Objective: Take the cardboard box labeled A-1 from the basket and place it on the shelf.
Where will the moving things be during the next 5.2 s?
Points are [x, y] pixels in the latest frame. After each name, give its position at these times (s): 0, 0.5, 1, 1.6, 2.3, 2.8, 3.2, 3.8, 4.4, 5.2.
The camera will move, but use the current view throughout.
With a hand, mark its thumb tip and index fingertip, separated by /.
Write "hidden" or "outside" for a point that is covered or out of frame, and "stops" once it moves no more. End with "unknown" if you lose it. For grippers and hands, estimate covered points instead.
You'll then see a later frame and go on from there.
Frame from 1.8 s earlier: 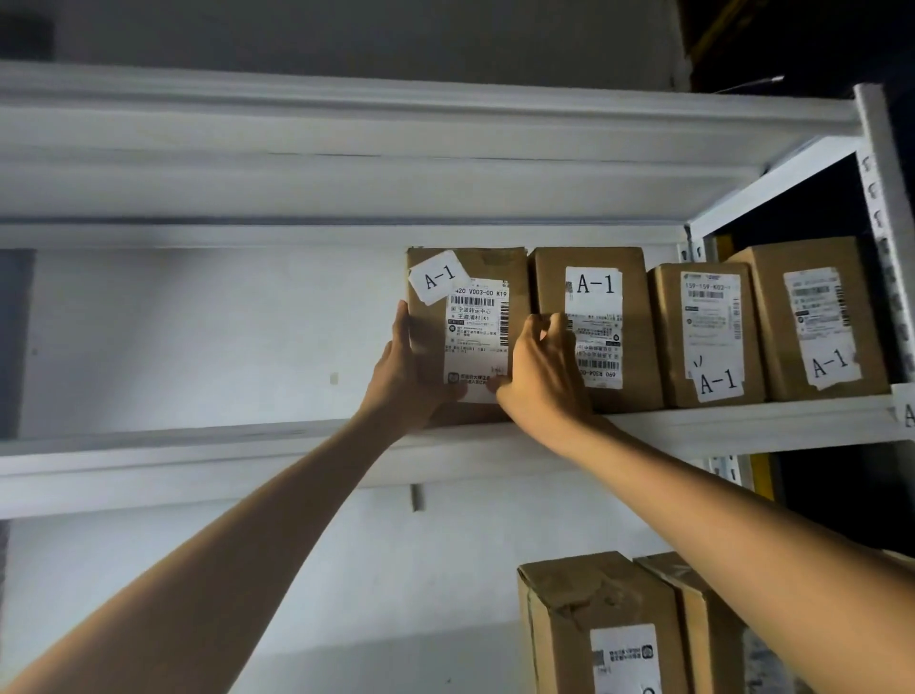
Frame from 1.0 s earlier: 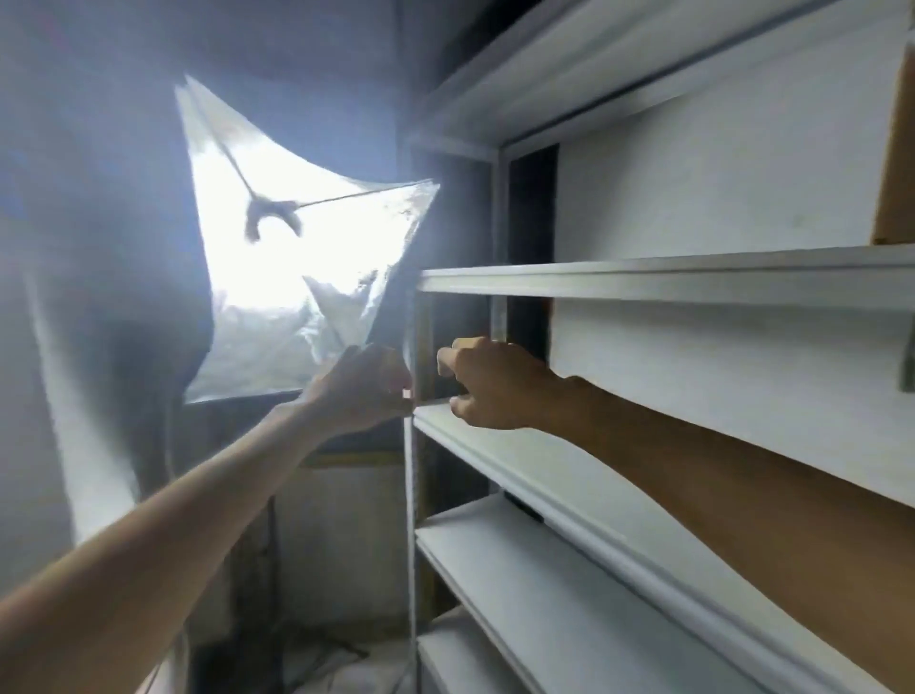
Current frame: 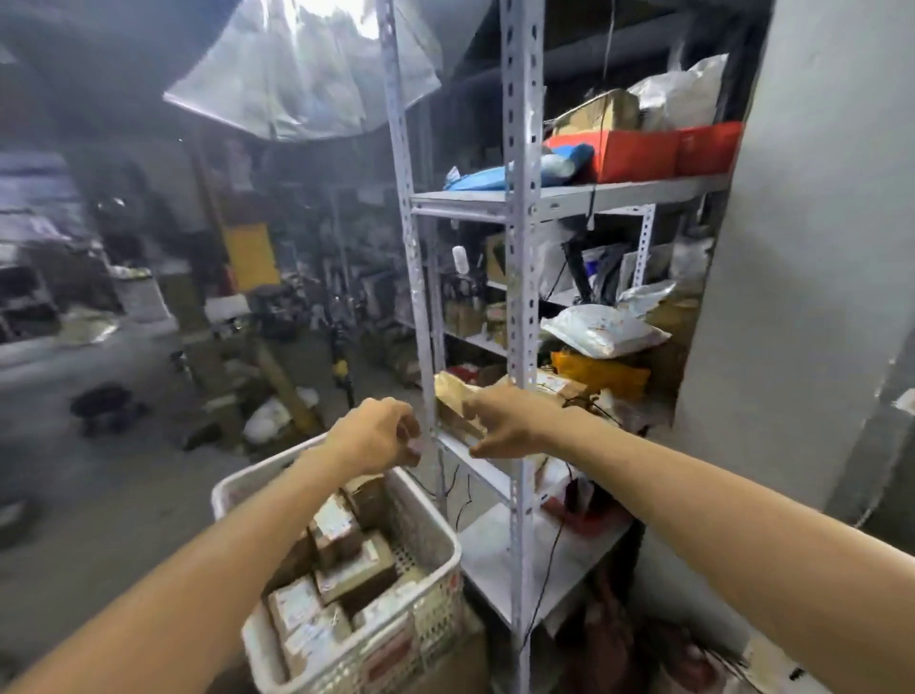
blue checkered A-1 box: [335, 527] [335, 527] [335, 527] [335, 527] [343, 550] [343, 552] [323, 509] [334, 420] [386, 439] outside
left hand: [423, 456]/[418, 436] [346, 508]/[337, 496] [295, 505]/[284, 496] [292, 534]/[286, 529] [305, 559]/[298, 555] [306, 556]/[296, 553] [286, 513]/[276, 509] [267, 457]/[259, 450] [324, 516]/[323, 498] [863, 527]/[857, 500]
right hand: [469, 441]/[470, 420] [390, 488]/[389, 465] [348, 475]/[345, 460] [341, 508]/[348, 500] [344, 554]/[363, 552] [340, 540]/[348, 526] [324, 498]/[328, 478] [335, 421]/[341, 396] [412, 459]/[411, 426] outside

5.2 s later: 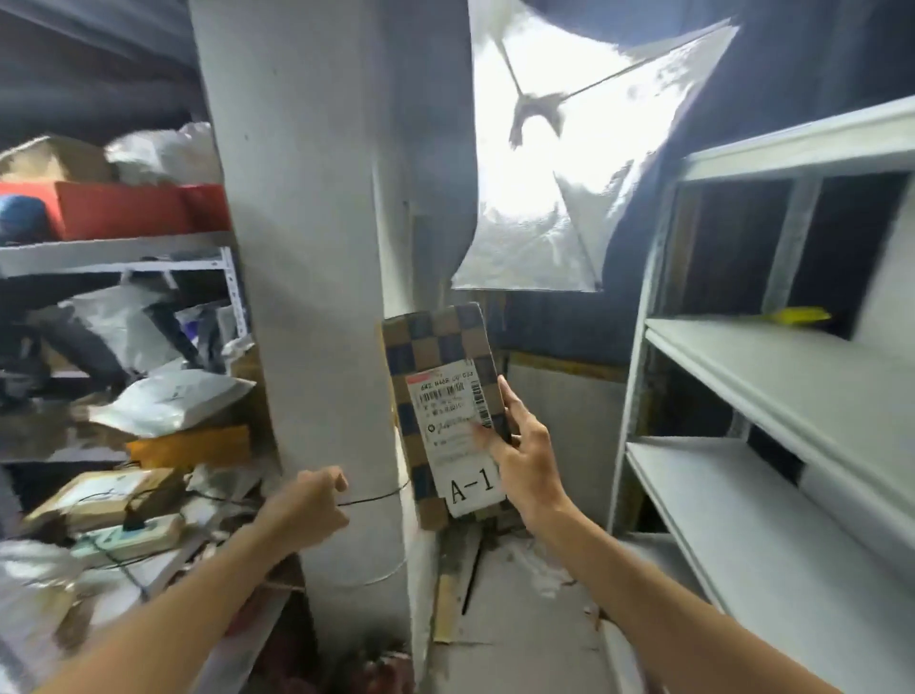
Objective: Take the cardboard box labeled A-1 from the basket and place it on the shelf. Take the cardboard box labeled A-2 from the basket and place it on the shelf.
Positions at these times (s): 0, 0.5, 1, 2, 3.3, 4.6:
blue checkered A-1 box: [448, 414] [702, 270] outside outside outside hidden
left hand: [343, 508]/[344, 485] [587, 405]/[590, 391] [755, 366]/[782, 354] outside outside [211, 347]/[203, 327]
right hand: [470, 422]/[490, 375] [732, 309]/[782, 263] outside unknown

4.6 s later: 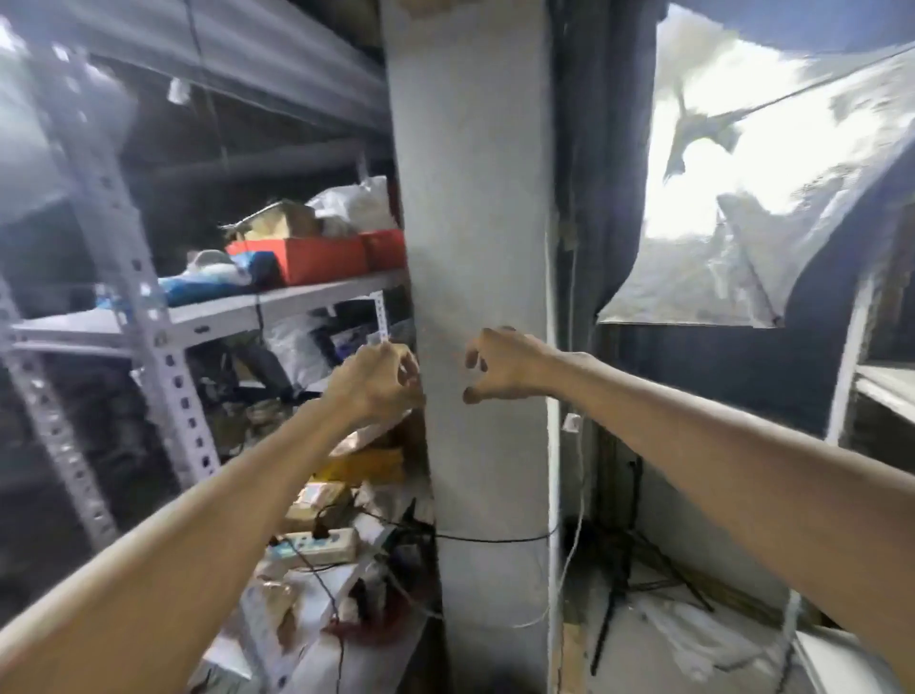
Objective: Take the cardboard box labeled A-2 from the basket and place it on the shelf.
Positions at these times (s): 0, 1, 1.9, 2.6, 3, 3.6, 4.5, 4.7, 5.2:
brown cardboard A-2 box: hidden outside outside outside outside outside outside outside [468, 619]
left hand: [426, 400]/[416, 379] outside outside outside outside outside outside outside [475, 685]/[394, 588]
right hand: [456, 397]/[469, 369] outside outside outside outside outside outside outside [494, 679]/[506, 545]

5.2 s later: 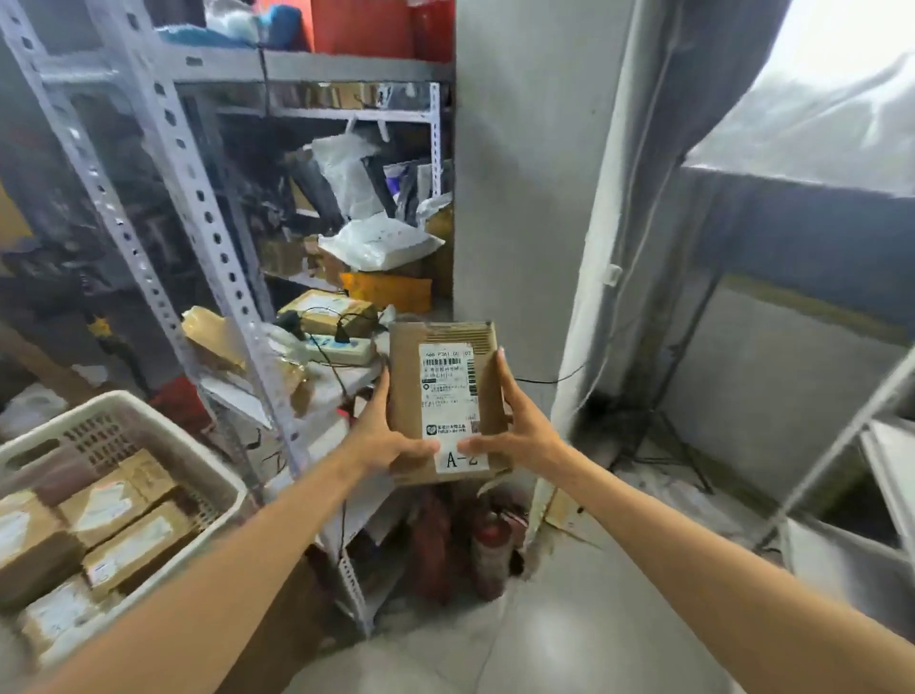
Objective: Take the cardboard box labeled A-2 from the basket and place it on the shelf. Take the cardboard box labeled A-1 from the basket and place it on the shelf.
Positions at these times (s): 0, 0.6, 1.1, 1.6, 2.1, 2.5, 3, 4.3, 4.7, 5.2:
brown cardboard A-2 box: [446, 401] [887, 321] hidden hidden hidden hidden hidden hidden hidden hidden
left hand: [441, 449]/[387, 367] [823, 389]/[834, 248] outside unknown
right hand: [458, 449]/[500, 353] [836, 388]/outside unknown

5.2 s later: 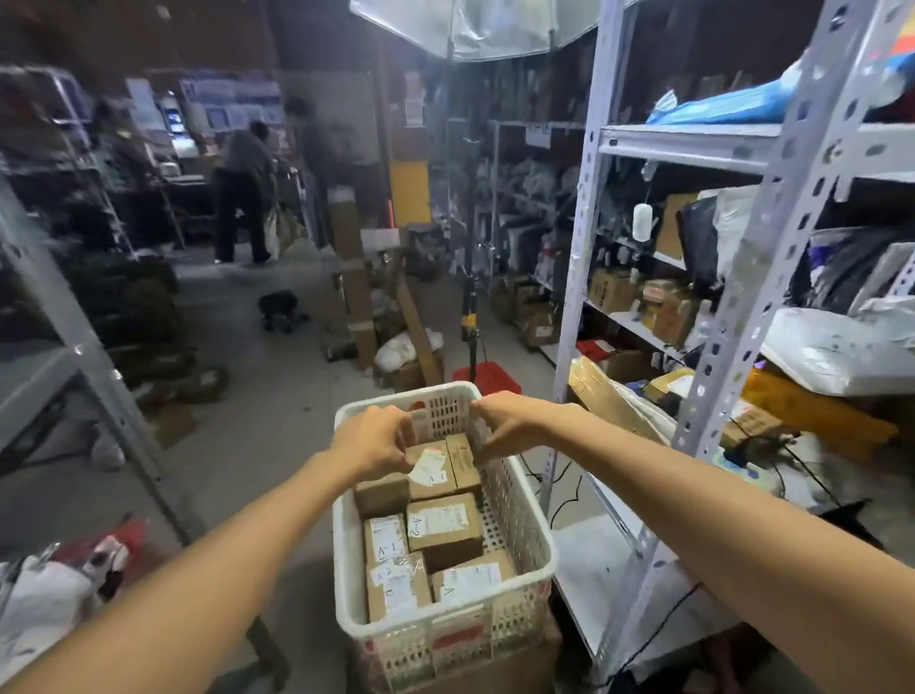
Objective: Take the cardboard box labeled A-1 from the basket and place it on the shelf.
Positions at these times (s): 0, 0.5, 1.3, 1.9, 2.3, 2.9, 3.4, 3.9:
brown A-1 box marked 0180: [380, 486] [380, 486] [380, 486] [380, 486] [377, 451] [383, 463] [410, 453] [436, 459]
left hand: [414, 464]/[414, 443] [402, 393]/[396, 377] [381, 372]/[377, 361] [368, 422]/[364, 411] [372, 457]/[361, 444] [380, 463]/[358, 454] [388, 457]/[376, 435] [408, 467]/[410, 437]
right hand: [473, 461]/[469, 429] [428, 395]/[428, 370] [408, 367]/[411, 352] [401, 409]/[395, 398] [396, 452]/[403, 447] [383, 464]/[397, 455] [402, 451]/[424, 435] [431, 470]/[459, 438]

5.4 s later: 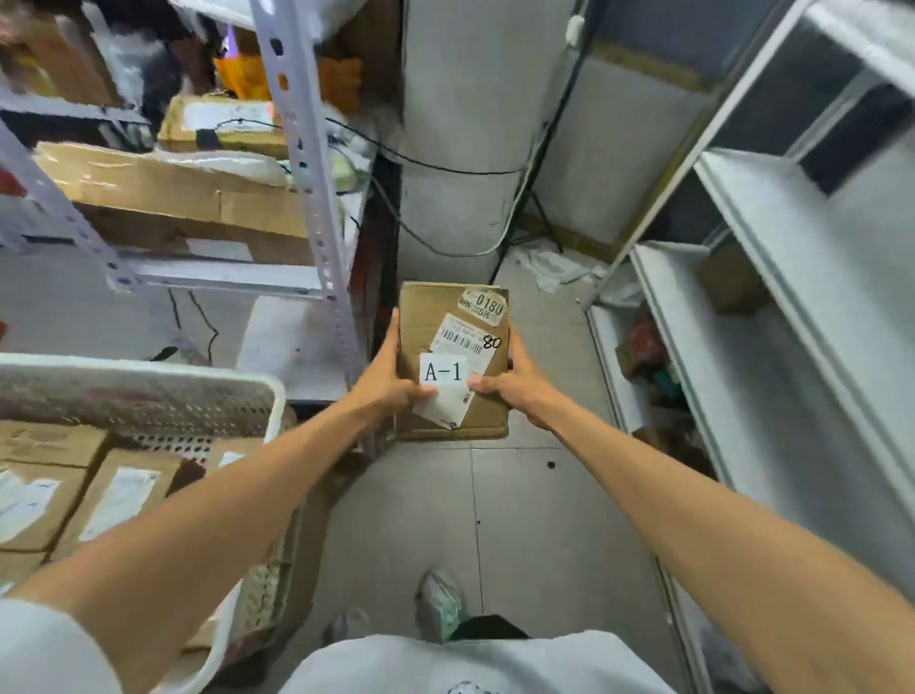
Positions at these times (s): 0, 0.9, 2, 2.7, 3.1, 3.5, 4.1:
brown A-1 box marked 0180: [453, 359] outside outside outside outside outside outside
left hand: [434, 395]/[394, 313] outside outside outside outside outside outside
right hand: [466, 388]/[498, 321] outside outside unknown

